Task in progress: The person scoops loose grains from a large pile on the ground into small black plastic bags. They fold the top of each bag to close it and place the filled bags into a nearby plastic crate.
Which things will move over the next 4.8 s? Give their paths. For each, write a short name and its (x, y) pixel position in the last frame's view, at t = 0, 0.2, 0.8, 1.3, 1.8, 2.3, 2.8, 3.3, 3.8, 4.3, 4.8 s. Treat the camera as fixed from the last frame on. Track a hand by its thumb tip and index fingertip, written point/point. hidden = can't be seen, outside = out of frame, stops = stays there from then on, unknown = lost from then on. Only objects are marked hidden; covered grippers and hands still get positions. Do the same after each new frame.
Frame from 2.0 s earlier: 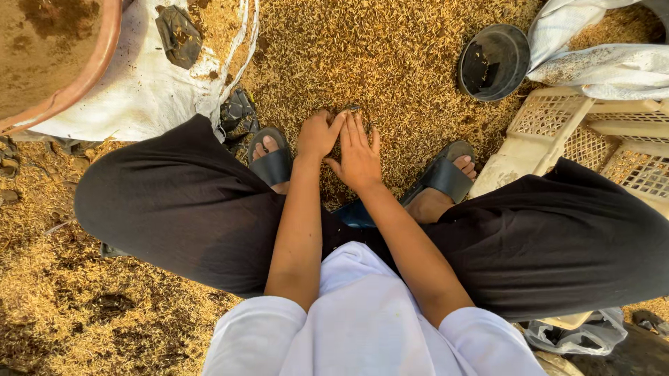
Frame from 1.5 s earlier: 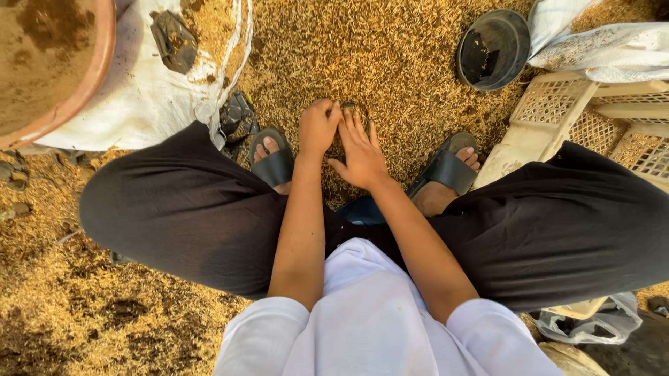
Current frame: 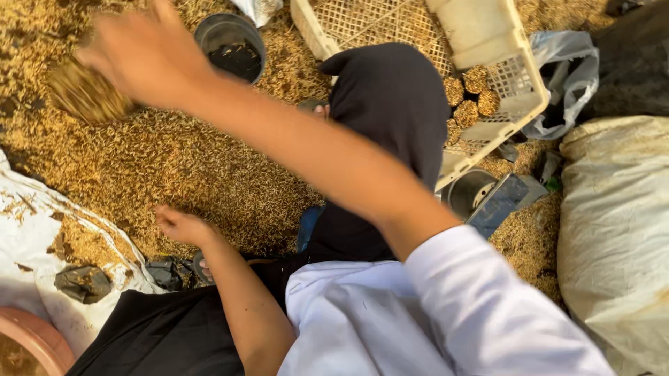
small black plastic bag: hidden hidden hidden hidden hidden (240, 49) outside (155, 113) (162, 162) (166, 170) (165, 146)
left hand: (157, 208)/(155, 199) (188, 201)/(180, 196) (200, 208)/(199, 201) (182, 222)/(179, 220) (205, 198)/(204, 196) (212, 206)/(209, 200) (216, 162)/(186, 164) (178, 141)/(178, 136) (179, 155)/(190, 167) (185, 165)/(190, 176) (183, 165)/(172, 162)

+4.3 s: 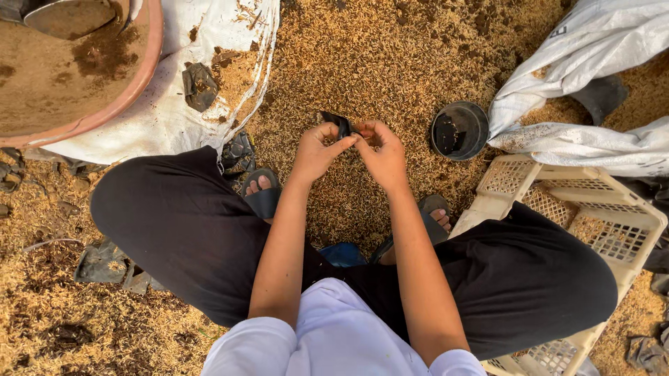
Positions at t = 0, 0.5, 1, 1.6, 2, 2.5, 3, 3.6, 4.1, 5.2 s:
small black plastic bag: (339, 125) (358, 117) (366, 124) (362, 134) (363, 137) (366, 138) (362, 136) (360, 143) (357, 141) (325, 149)
left hand: (352, 140)/(341, 145) (350, 137)/(347, 127) (346, 134)/(349, 125) (355, 133)/(355, 114) (361, 132)/(360, 117) (352, 132)/(355, 118) (358, 135)/(351, 106) (349, 128)/(349, 115) (337, 144)/(342, 122) (313, 152)/(322, 142)
right hand: (359, 139)/(359, 135) (373, 134)/(370, 138) (382, 140)/(393, 131) (374, 139)/(382, 135) (378, 139)/(382, 140) (381, 137)/(394, 119) (368, 139)/(391, 127) (374, 147)/(372, 142) (380, 153)/(379, 124) (336, 221)/(321, 207)

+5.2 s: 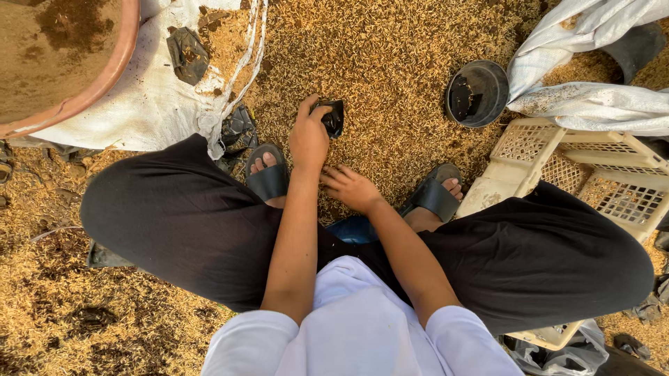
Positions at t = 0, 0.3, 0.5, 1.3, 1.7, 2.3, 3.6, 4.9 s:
small black plastic bag: (329, 117) (321, 112) (325, 115) (338, 113) (346, 115) (356, 132) (337, 130) (360, 134)
left hand: (317, 121)/(326, 110) (311, 126)/(315, 103) (315, 126)/(317, 101) (342, 126)/(338, 94) (343, 125)/(339, 93) (344, 138)/(349, 120) (329, 138)/(324, 113) (272, 90)/(267, 83)
right hand: (343, 192)/(327, 178) (348, 149)/(340, 118) (354, 154)/(352, 113) (365, 127)/(387, 120) (365, 123)/(389, 99) (368, 147)/(372, 126) (358, 117)/(356, 108) (370, 140)/(375, 118)

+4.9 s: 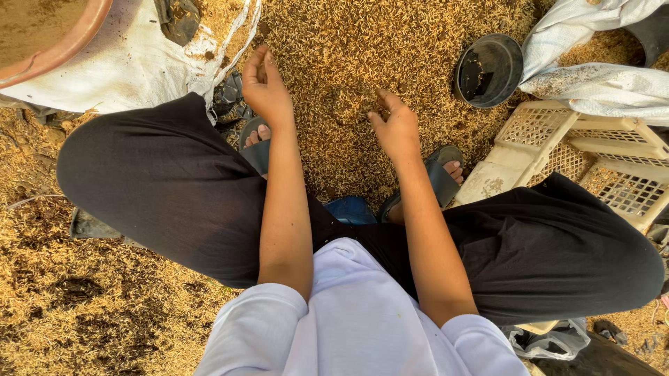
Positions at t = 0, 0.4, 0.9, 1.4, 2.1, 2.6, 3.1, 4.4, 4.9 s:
small black plastic bag: (361, 110) (345, 110) (348, 108) (350, 109) (343, 112) stops
left hand: (268, 55)/(264, 47) (347, 94)/(344, 87) (338, 80)/(334, 89) (346, 104)/(338, 111) (342, 125)/(342, 141) (341, 108)/(328, 101) (341, 100)/(332, 100) (351, 97)/(352, 95) (342, 89)/(330, 110)
right hand: (371, 116)/(378, 93) (338, 147)/(349, 104) (350, 133)/(351, 101) (342, 147)/(341, 112) (345, 127)/(342, 123) (380, 109)/(390, 106) (367, 123)/(373, 117) (336, 157)/(349, 112) (341, 147)/(344, 109)

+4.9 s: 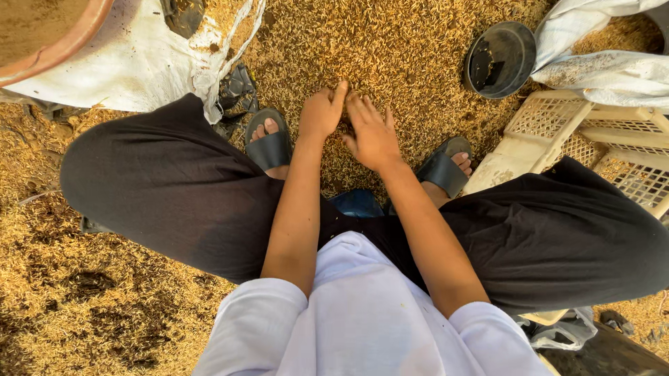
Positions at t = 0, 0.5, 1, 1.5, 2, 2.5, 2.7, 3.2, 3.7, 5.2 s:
left hand: (348, 80)/(336, 102) (349, 98)/(340, 108) (363, 95)/(362, 85) (339, 79)/(341, 88) (351, 91)/(339, 84) (352, 98)/(353, 81) (354, 99)/(354, 91) (355, 98)/(343, 81) (359, 82)/(361, 83) (337, 92)/(325, 96)
right hand: (347, 139)/(351, 100) (334, 143)/(340, 112) (372, 140)/(372, 116) (363, 96)/(363, 86) (357, 114)/(359, 95) (361, 102)/(362, 99) (377, 92)/(380, 71) (375, 115)/(378, 103) (336, 140)/(356, 102) (355, 100)/(358, 87)

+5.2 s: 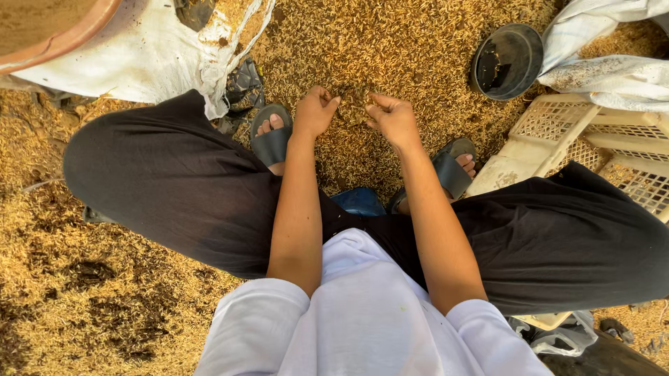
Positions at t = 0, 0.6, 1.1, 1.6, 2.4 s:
left hand: (343, 90)/(331, 94) (351, 99)/(345, 101) (349, 91)/(342, 92) (344, 83)/(352, 76) (344, 89)/(338, 80)
right hand: (362, 99)/(364, 86) (358, 138)/(353, 100) (344, 149)/(353, 101) (336, 143)/(355, 95) (343, 101)/(354, 94)

